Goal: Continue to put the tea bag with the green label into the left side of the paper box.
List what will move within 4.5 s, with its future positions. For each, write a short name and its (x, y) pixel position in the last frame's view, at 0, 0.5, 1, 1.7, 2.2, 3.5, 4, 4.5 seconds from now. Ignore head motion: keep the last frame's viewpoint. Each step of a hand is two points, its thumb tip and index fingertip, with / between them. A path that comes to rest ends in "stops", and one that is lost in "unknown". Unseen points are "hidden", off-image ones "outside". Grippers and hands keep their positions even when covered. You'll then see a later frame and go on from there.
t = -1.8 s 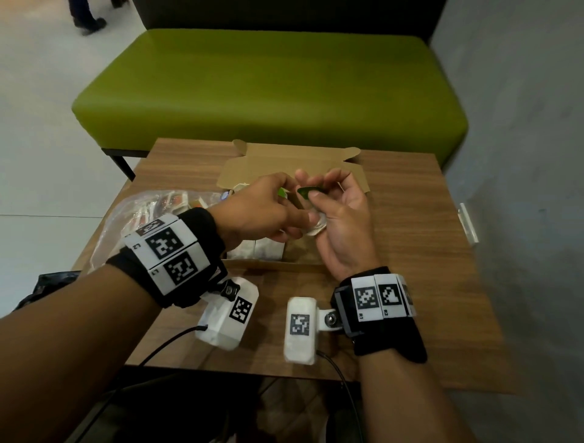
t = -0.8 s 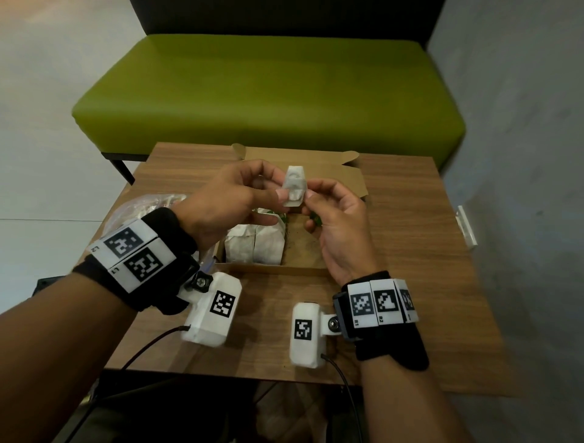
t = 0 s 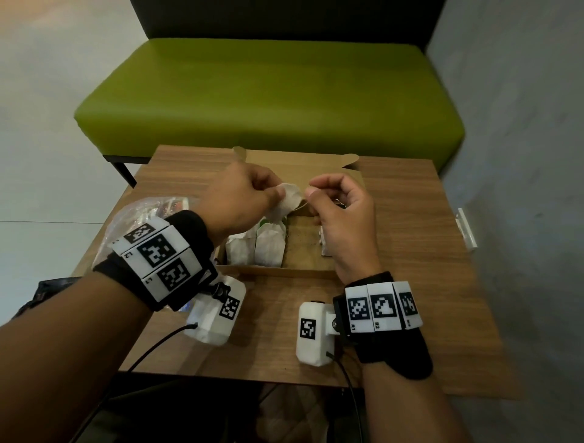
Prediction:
tea bag with green label: (287, 201) (282, 159) (293, 179) (279, 165) (266, 159) (285, 208) (279, 220) (266, 244)
left hand: (284, 183)/(286, 193) (268, 148)/(278, 156) (283, 179)/(289, 170) (264, 142)/(275, 155) (256, 135)/(264, 152) (286, 182)/(292, 196) (281, 217)/(278, 210) (264, 243)/(263, 242)
right hand: (308, 191)/(310, 186) (286, 209)/(280, 208) (297, 188)/(300, 184) (301, 206)/(294, 198) (294, 206)/(278, 203) (294, 199)/(301, 201) (286, 214)/(285, 216) (269, 244)/(278, 243)

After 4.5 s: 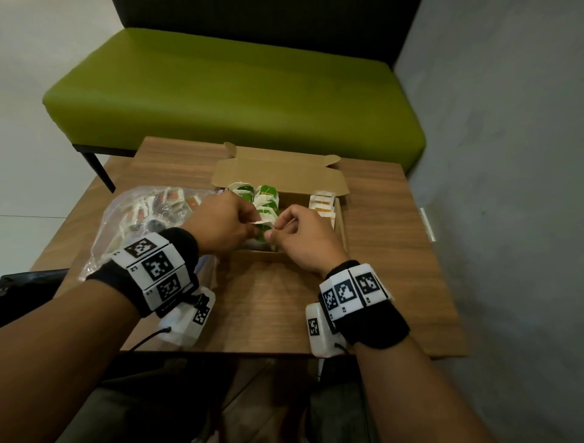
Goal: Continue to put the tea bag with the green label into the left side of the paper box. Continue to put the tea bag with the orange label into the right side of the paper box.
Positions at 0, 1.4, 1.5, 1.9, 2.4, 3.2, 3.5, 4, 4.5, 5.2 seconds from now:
clear zip bag of tea bags: (148, 224) (148, 224) (148, 224) (137, 242) (133, 245) (138, 247) (138, 245) (154, 235) (163, 235) (172, 258)
tea bag with orange label: hidden hidden hidden hidden hidden hidden hidden (190, 208) (203, 204) (242, 172)
tea bag with orange label: hidden hidden hidden hidden hidden hidden hidden (190, 208) (203, 204) (251, 173)
tea bag with orange label: hidden hidden hidden hidden hidden hidden hidden (190, 208) (203, 204) (253, 174)
tea bag with orange label: hidden hidden hidden hidden hidden hidden hidden (190, 208) (203, 204) (255, 175)
left hand: (261, 230)/(260, 229) (228, 187)/(213, 190) (181, 180)/(167, 170) (119, 223)/(115, 212) (112, 230)/(127, 215) (115, 233)/(122, 228) (111, 232)/(121, 226) (102, 224)/(113, 222) (107, 229)/(118, 227) (248, 195)/(227, 173)
right hand: (266, 231)/(273, 230) (247, 227)/(248, 232) (220, 244)/(220, 247) (184, 254)/(166, 254) (160, 234)/(164, 235) (166, 231)/(161, 241) (165, 227)/(156, 236) (193, 189)/(197, 179) (197, 199)/(187, 186) (244, 171)/(222, 156)

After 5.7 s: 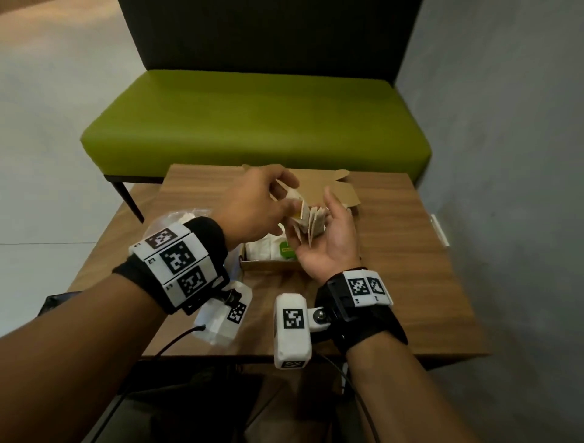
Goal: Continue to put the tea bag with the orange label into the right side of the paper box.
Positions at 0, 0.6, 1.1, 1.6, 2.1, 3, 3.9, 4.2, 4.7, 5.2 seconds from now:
tea bag with orange label: (301, 215) (315, 200) (315, 205) (322, 203) (329, 203) (331, 215) (325, 215) (336, 213) stops
tea bag with orange label: (310, 222) (340, 231) hidden hidden hidden hidden (339, 222) (344, 208) (335, 206) (338, 197)
tea bag with orange label: (315, 222) (341, 232) hidden hidden hidden hidden (340, 223) (348, 207) (347, 211) (348, 216)
tea bag with orange label: (319, 222) (341, 232) hidden hidden hidden hidden (341, 224) (351, 207) (354, 218) (350, 218)
left hand: (301, 199)/(299, 188) (311, 187)/(308, 182) (314, 185)/(313, 184) (312, 172)/(319, 185) (324, 195)/(314, 194) (317, 210)/(316, 209) (332, 191)/(321, 195) (349, 213)/(335, 198) (329, 193)/(327, 184) (333, 177)/(338, 182)
right hand: (321, 188)/(306, 199) (329, 190)/(334, 200) (310, 206)/(306, 212) (318, 205)/(312, 210) (321, 204)/(316, 210) (319, 219)/(325, 217) (350, 217)/(341, 198) (339, 209)/(343, 188) (353, 191)/(341, 192) (341, 191)/(342, 188)

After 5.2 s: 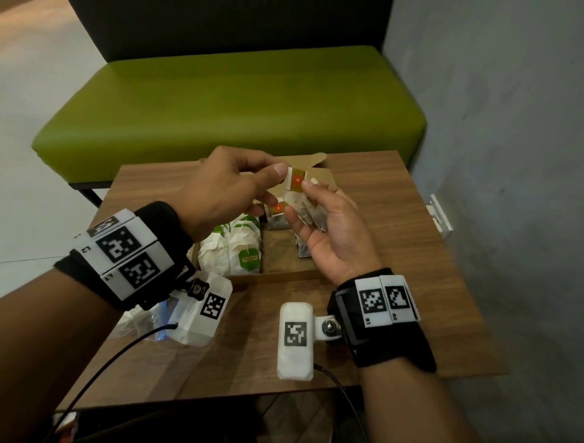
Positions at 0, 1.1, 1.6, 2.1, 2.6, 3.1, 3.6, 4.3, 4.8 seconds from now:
tea bag with orange label: (297, 189) (305, 197) (288, 176) (287, 172) (285, 178) (289, 184) (284, 182) (285, 225) (287, 186)
tea bag with orange label: (313, 212) (316, 194) (317, 210) (302, 220) (299, 222) (298, 225) (296, 225) (316, 210) (322, 210)
tea bag with orange label: (317, 215) (322, 196) (318, 212) (304, 223) (300, 224) (300, 227) (298, 228) (317, 213) (324, 213)
left hand: (286, 165)/(295, 170) (299, 191)/(288, 190) (282, 174)/(272, 170) (269, 128)/(280, 158) (282, 159)/(278, 162) (284, 166)/(292, 158) (281, 167)/(280, 168) (287, 208)/(287, 203) (287, 170)/(284, 173)
right hand: (301, 182)/(305, 177) (327, 173)/(304, 168) (311, 174)/(309, 179) (288, 183)/(279, 180) (287, 186)/(280, 185) (286, 192)/(279, 189) (281, 190)/(275, 187) (322, 197)/(314, 189) (287, 196)/(297, 182)

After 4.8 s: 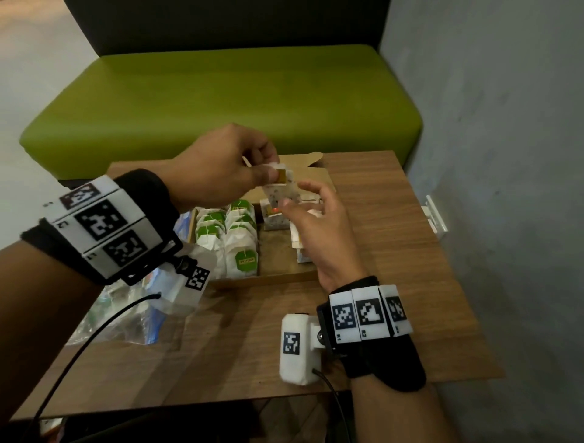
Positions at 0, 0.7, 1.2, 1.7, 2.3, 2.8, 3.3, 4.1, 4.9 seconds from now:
tea bag with orange label: (280, 186) (277, 216) (274, 219) (274, 219) (274, 219) (274, 219) (274, 219) (274, 219) hidden
tea bag with orange label: (316, 211) (325, 211) (303, 198) (285, 170) (290, 164) (275, 164) (260, 203) (276, 202) (280, 229)
tea bag with orange label: (319, 214) (328, 213) (309, 205) (326, 214) (301, 232) (295, 240) (309, 230) (307, 233) (306, 217)
left hand: (281, 169)/(278, 173) (279, 200)/(275, 199) (299, 188)/(297, 186) (278, 158)/(283, 158) (291, 171)/(287, 167) (280, 148)/(278, 163) (280, 187)/(274, 191) (284, 194)/(279, 203) (283, 218)/(275, 218)
right hand: (281, 196)/(291, 182) (334, 195)/(329, 178) (297, 207)/(313, 163) (326, 192)/(318, 181) (288, 181)/(277, 182) (280, 195)/(275, 210) (292, 197)/(284, 191) (288, 192)/(295, 191) (321, 181)/(313, 192)

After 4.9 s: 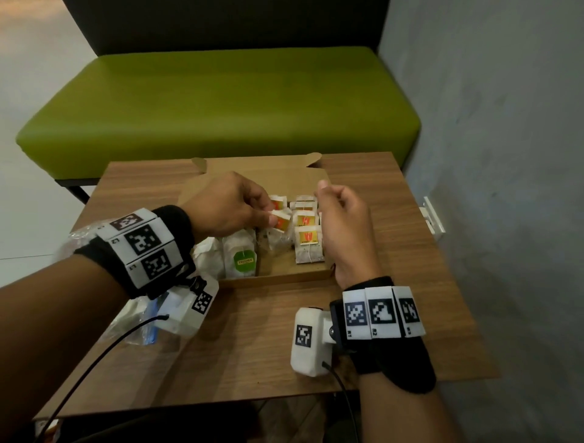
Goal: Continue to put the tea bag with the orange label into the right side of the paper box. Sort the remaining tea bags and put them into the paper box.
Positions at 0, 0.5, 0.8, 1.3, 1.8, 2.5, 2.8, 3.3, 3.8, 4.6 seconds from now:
tea bag with orange label: (305, 218) (304, 209) (297, 201) (282, 209) (272, 230) hidden hidden hidden (272, 234) (272, 234)
left hand: (281, 218)/(274, 218) (272, 212)/(267, 211) (287, 163)/(287, 183) (284, 192)/(283, 195) (277, 209)/(278, 207) (312, 250)/(301, 218) (318, 258)/(307, 219) (311, 240)/(299, 210) (306, 204)/(286, 186) (103, 250)/(75, 233)
right hand: (320, 182)/(311, 192) (305, 221)/(309, 182) (300, 205)/(308, 181) (295, 201)/(297, 195) (317, 210)/(316, 202) (323, 226)/(323, 206) (323, 226)/(324, 207) (323, 224)/(324, 206) (325, 213)/(326, 200) (162, 276)/(160, 269)

